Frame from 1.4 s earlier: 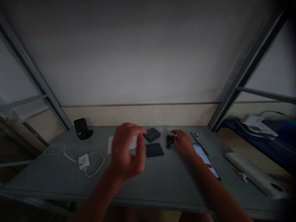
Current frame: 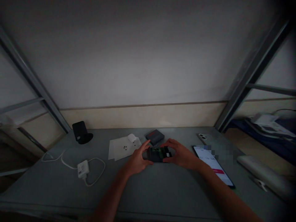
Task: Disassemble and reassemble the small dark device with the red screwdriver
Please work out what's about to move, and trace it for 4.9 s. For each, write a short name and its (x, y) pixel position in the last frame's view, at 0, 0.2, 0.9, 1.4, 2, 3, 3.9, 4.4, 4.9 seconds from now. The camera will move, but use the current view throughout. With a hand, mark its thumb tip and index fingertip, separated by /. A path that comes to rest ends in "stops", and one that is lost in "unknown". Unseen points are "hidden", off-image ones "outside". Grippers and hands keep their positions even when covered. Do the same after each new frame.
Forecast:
red screwdriver: hidden hidden hidden (171, 136) (165, 136) outside hidden hidden hidden
left hand: (153, 165)/(149, 140) (153, 165)/(149, 140) (152, 164)/(150, 141) (152, 164)/(151, 142) (139, 146)/(140, 140) (145, 140)/(147, 143) (153, 138)/(155, 142) (155, 141)/(156, 145) (153, 144)/(156, 149)
right hand: (164, 161)/(161, 148) (164, 164)/(160, 150) (163, 164)/(159, 149) (162, 166)/(157, 151) (167, 154)/(162, 141) (171, 140)/(168, 138) (169, 141)/(166, 140) (169, 141)/(165, 141) (164, 145)/(161, 145)

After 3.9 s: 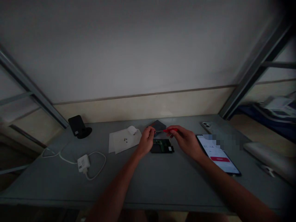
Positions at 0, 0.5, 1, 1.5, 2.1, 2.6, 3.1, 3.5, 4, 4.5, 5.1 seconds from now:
left hand: (153, 129)/(155, 134) (156, 132)/(157, 136) (154, 136)/(157, 140) (154, 137)/(158, 142) (152, 138)/(157, 140) (149, 138)/(154, 137) (155, 136)/(157, 136) (155, 135)/(158, 136) (155, 134)/(158, 136) (148, 133)/(152, 133) (131, 134)/(135, 135)
right hand: (171, 131)/(167, 131) (171, 132)/(167, 132) (166, 135)/(162, 136) (163, 135)/(161, 136) (158, 133)/(155, 135) (153, 132)/(149, 130) (153, 131)/(151, 131) (154, 131)/(149, 130) (154, 130)/(151, 131) (155, 130)/(152, 131) (155, 130)/(154, 130)

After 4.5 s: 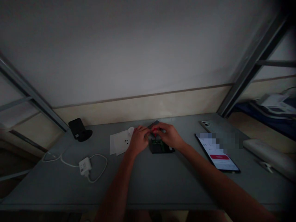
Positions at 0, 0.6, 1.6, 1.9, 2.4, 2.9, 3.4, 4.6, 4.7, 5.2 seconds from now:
left hand: (148, 134)/(152, 134) (131, 135)/(135, 136) (154, 137)/(155, 136) (157, 137)/(158, 137) (159, 138)/(159, 136) (161, 140)/(162, 139) (166, 142)/(167, 142) (164, 144)/(167, 144) stops
right hand: (154, 131)/(151, 132) (155, 131)/(153, 131) (163, 122)/(161, 122) (162, 123)/(160, 123) (163, 123)/(161, 122) (164, 125)/(163, 124) (166, 129)/(165, 128) (167, 134)/(165, 135) stops

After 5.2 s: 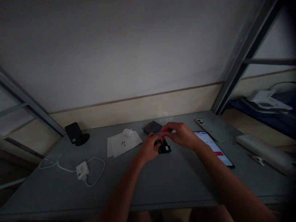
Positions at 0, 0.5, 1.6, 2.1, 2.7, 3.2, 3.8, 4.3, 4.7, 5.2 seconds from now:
left hand: (159, 145)/(164, 142) (160, 145)/(162, 141) (160, 145)/(163, 140) (164, 142)/(165, 141) (164, 138)/(165, 138) (164, 138)/(165, 138) (164, 138)/(165, 138) (165, 139)/(165, 138) (164, 138)/(165, 140) (162, 138)/(164, 139)

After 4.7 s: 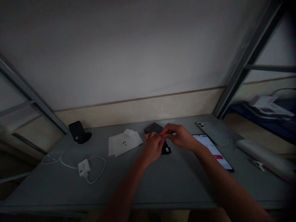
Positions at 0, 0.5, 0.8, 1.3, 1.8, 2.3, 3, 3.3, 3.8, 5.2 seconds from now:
left hand: (165, 139)/(166, 141) (163, 139)/(165, 140) (163, 139)/(164, 140) (162, 139)/(165, 141) (163, 140)/(166, 142) (165, 140)/(166, 141) (165, 140)/(165, 141) (165, 141)/(166, 141) (165, 141)/(167, 141) (152, 134)/(153, 131)

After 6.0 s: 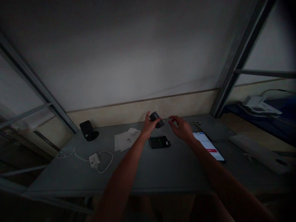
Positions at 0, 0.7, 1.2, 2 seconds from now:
left hand: (160, 119)/(154, 113) (156, 118)/(156, 120) (158, 154)/(156, 134) (158, 151)/(153, 135)
right hand: (170, 122)/(169, 118) (163, 131)/(163, 119) (168, 133)/(165, 129) (171, 147)/(163, 138)

